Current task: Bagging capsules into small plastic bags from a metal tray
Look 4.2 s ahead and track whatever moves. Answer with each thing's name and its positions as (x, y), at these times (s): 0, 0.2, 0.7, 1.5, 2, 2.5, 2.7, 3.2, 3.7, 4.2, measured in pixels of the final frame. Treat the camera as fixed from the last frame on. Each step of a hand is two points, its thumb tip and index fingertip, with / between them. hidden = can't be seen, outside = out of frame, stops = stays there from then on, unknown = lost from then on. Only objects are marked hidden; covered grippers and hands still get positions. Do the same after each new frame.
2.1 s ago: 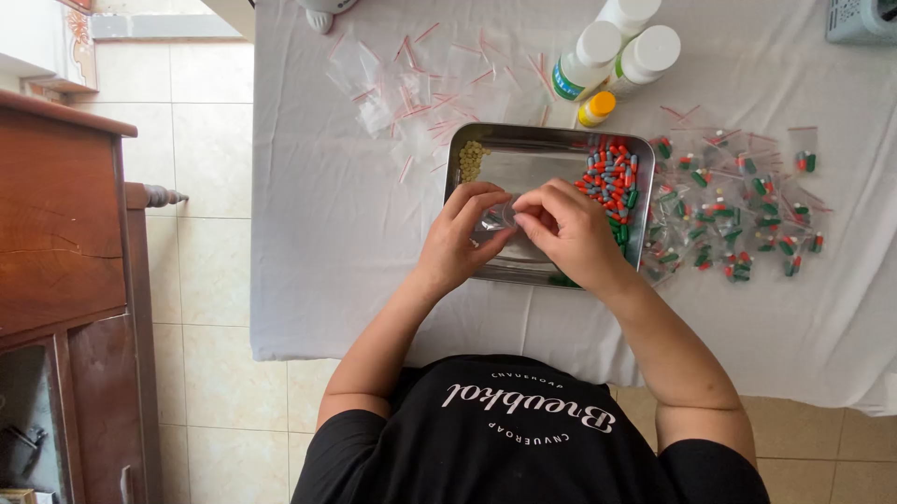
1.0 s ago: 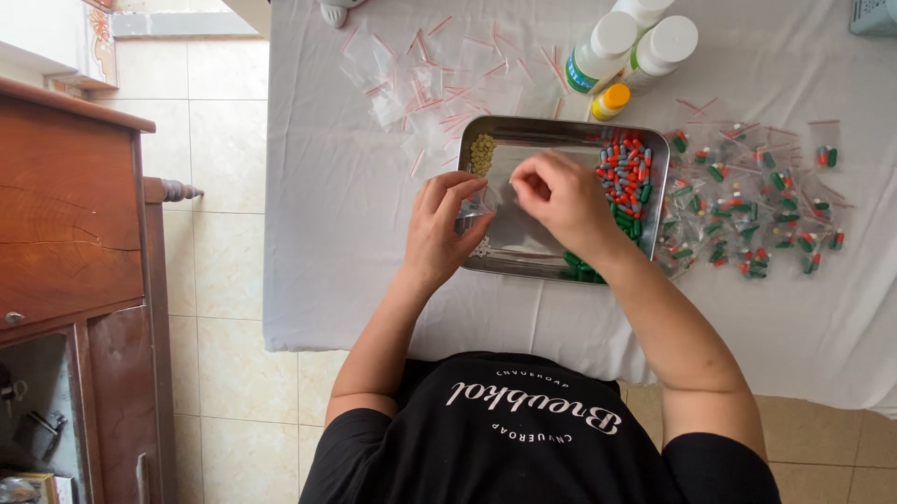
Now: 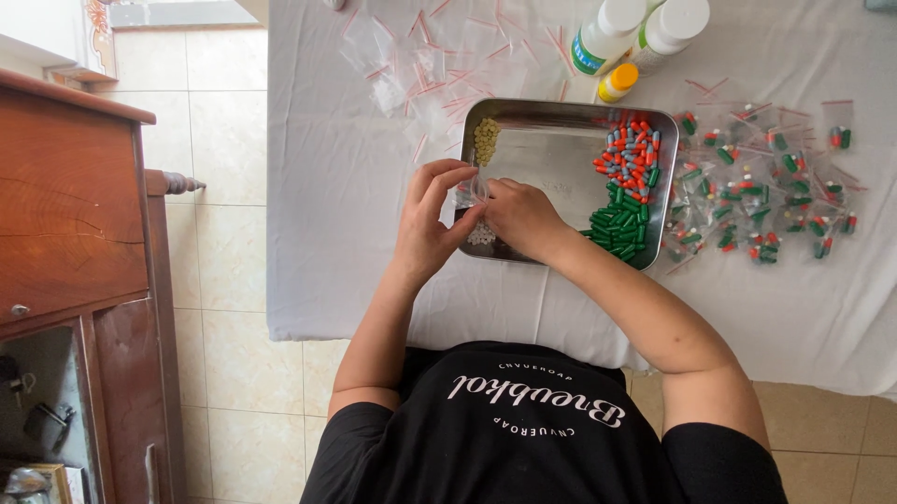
small clear zip bag: (468, 195) (473, 194) (534, 207) (571, 209) (578, 220) (585, 233) (588, 235) (589, 229) (591, 206) (751, 180)
left hand: (482, 205)/(474, 171) (485, 205)/(477, 171) (544, 214)/(554, 182) (572, 228)/(571, 195) (586, 231)/(583, 222) (583, 221)/(583, 214) (584, 223)/(583, 217) (586, 216)/(583, 215) (588, 180)/(585, 184) (439, 121)/(442, 116)
right hand: (487, 211)/(494, 213) (502, 194)/(503, 189) (558, 202)/(556, 194) (591, 215)/(589, 210) (592, 212)/(594, 209) (597, 215)/(589, 224) (597, 218)/(592, 230) (595, 210)/(596, 214) (604, 186)/(609, 186) (789, 165)/(788, 162)

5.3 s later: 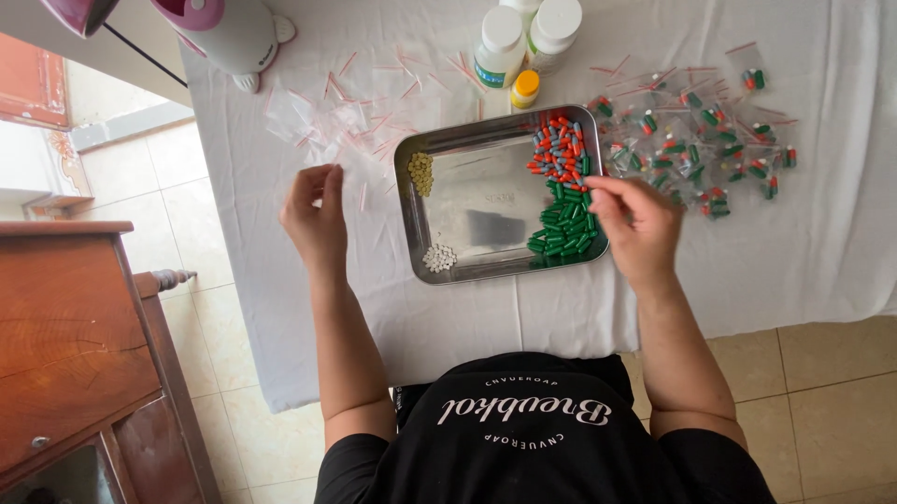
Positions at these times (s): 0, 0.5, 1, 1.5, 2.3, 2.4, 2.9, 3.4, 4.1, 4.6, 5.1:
small clear zip bag: (345, 171) (487, 219) (489, 221) (490, 221) (491, 221) (491, 221) (490, 231) (486, 228) (495, 240) (503, 242) (504, 244)
left hand: (336, 169)/(334, 171) (492, 224)/(487, 211) (491, 220)/(493, 213) (489, 215)/(491, 208) (489, 214)/(491, 207) (489, 213)/(491, 206) (485, 218)/(488, 222) (492, 224)/(482, 229) (496, 246)/(502, 218) (511, 252)/(513, 225) (513, 252)/(517, 232)
right hand: (592, 191)/(586, 181) (496, 225)/(491, 206) (494, 226)/(493, 213) (495, 220)/(494, 209) (497, 218)/(495, 208) (495, 219)/(493, 209) (497, 218)/(493, 218) (499, 214)/(494, 210) (497, 236)/(503, 238) (501, 234)/(517, 243) (501, 243)/(524, 246)

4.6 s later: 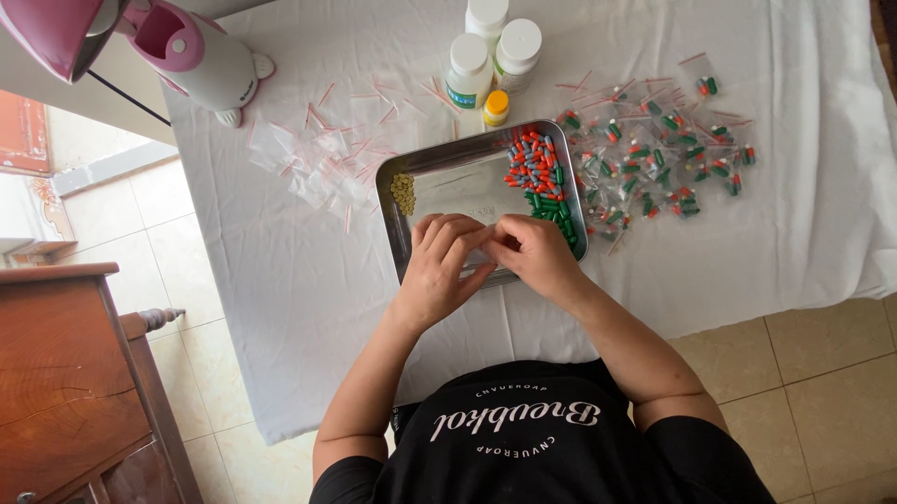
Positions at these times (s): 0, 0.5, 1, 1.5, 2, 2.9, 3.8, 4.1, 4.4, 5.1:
small clear zip bag: (484, 249) (485, 252) (463, 243) (466, 248) (470, 248) (455, 238) (368, 239) (377, 240) (386, 239) (379, 243)
green capsule: hidden hidden hidden hidden (475, 242) (445, 245) hidden hidden hidden (369, 252)
left hand: (492, 258)/(491, 232) (494, 258)/(495, 238) (473, 251)/(468, 222) (479, 257)/(472, 227) (484, 256)/(477, 227) (468, 250)/(458, 217) (387, 246)/(362, 216) (397, 246)/(373, 217) stops
right hand: (481, 242)/(498, 249) (482, 251)/(505, 252) (534, 235)/(531, 231) (528, 228)/(528, 220) (492, 236)/(490, 230) (491, 224)/(483, 218) (430, 200)/(424, 192) (414, 182)/(414, 181) (418, 182)/(421, 181) (425, 252)/(416, 247)

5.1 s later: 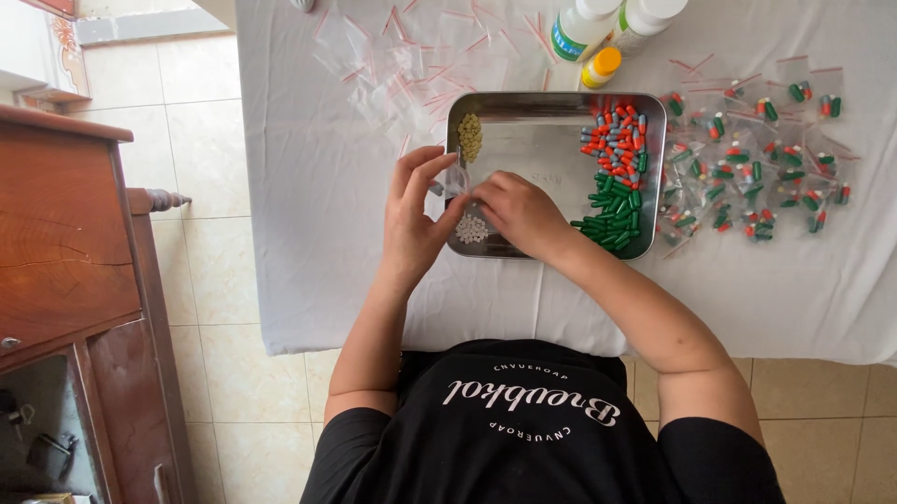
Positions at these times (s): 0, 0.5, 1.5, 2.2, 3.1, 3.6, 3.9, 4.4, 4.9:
small clear zip bag: (450, 182) (477, 197) (520, 218) (548, 221) (565, 219) (569, 233) (576, 256) (799, 200) hidden
green capsule: (437, 189) (464, 205) (512, 233) (544, 235) hidden hidden hidden (797, 214) hidden
orange and grey capsule: hidden hidden (508, 226) hidden hidden hidden hidden (786, 211) hidden
left hand: (468, 194)/(453, 156) (490, 208)/(483, 170) (527, 198)/(524, 196) (550, 209)/(549, 205) (563, 212)/(556, 210) (568, 230)/(560, 228) (567, 249)/(561, 245) (418, 197)/(419, 203) (387, 138)/(391, 130)
right hand: (482, 205)/(475, 197) (511, 194)/(513, 188) (534, 200)/(533, 202) (556, 206)/(558, 211) (570, 209)/(573, 210) (573, 227)/(576, 227) (589, 250)/(598, 250) (846, 182)/(844, 178) (843, 129)/(861, 121)

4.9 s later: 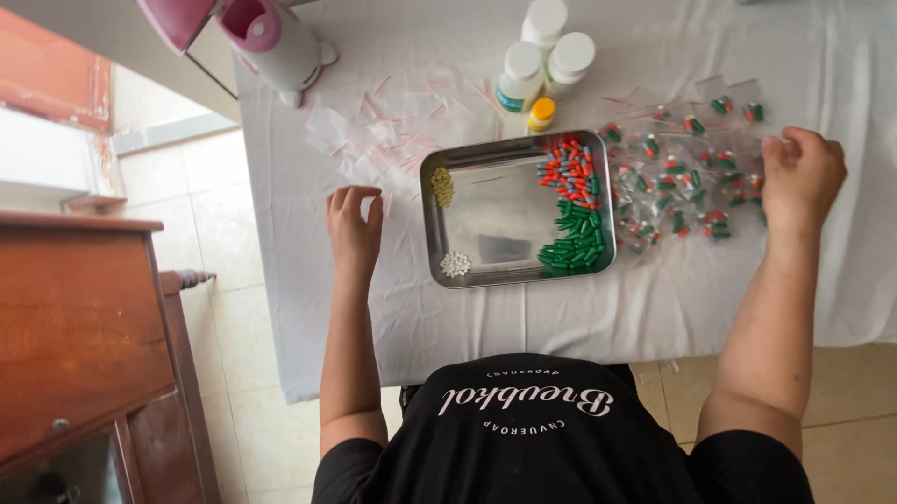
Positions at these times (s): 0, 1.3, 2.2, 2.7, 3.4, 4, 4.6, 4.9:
small clear zip bag: hidden (478, 219) (491, 220) (491, 214) (493, 209) (511, 232) (510, 238) (514, 240)
left hand: (375, 201)/(378, 194) (486, 218)/(483, 213) (497, 215)/(496, 211) (488, 224)/(486, 230) (490, 230)/(476, 240) (516, 237)/(523, 211) (517, 248)/(521, 217) (518, 249)/(522, 225)
right hand: (771, 138)/(785, 129) (483, 222)/(480, 204) (494, 218)/(494, 204) (495, 216)/(497, 219) (501, 221)/(499, 215) (512, 229)/(517, 228) (511, 234)/(513, 236) (507, 236)/(509, 240)

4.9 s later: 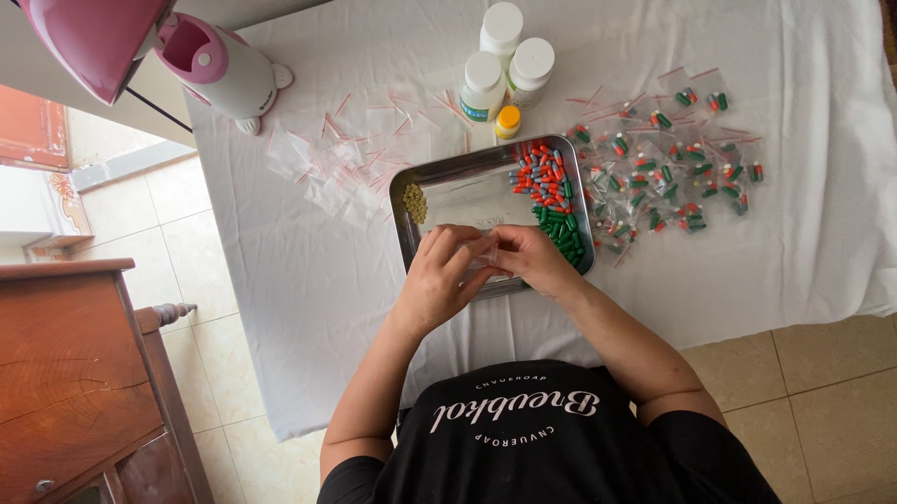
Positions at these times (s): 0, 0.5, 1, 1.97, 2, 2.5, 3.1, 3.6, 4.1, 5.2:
small clear zip bag: (488, 256) (497, 257) (470, 251) (468, 250) (468, 250) (479, 249) (472, 246) (470, 248) (467, 250) (400, 253)
green capsule: hidden hidden hidden hidden hidden (508, 243) (470, 241) hidden hidden hidden
left hand: (492, 266)/(493, 242) (495, 262)/(498, 251) (481, 256)/(477, 234) (481, 256)/(473, 234) (481, 255)/(473, 234) (492, 256)/(484, 227) (486, 256)/(477, 226) (483, 257)/(471, 225) (483, 257)/(474, 229) (414, 259)/(397, 232)
right hand: (480, 251)/(483, 254) (491, 259)/(495, 264) (543, 225)/(541, 214) (544, 234)/(544, 229) (544, 233)/(544, 229) (514, 247)/(512, 236) (528, 195)/(524, 193) (493, 237)/(488, 231) (490, 255)/(471, 250) (427, 205)/(428, 207)

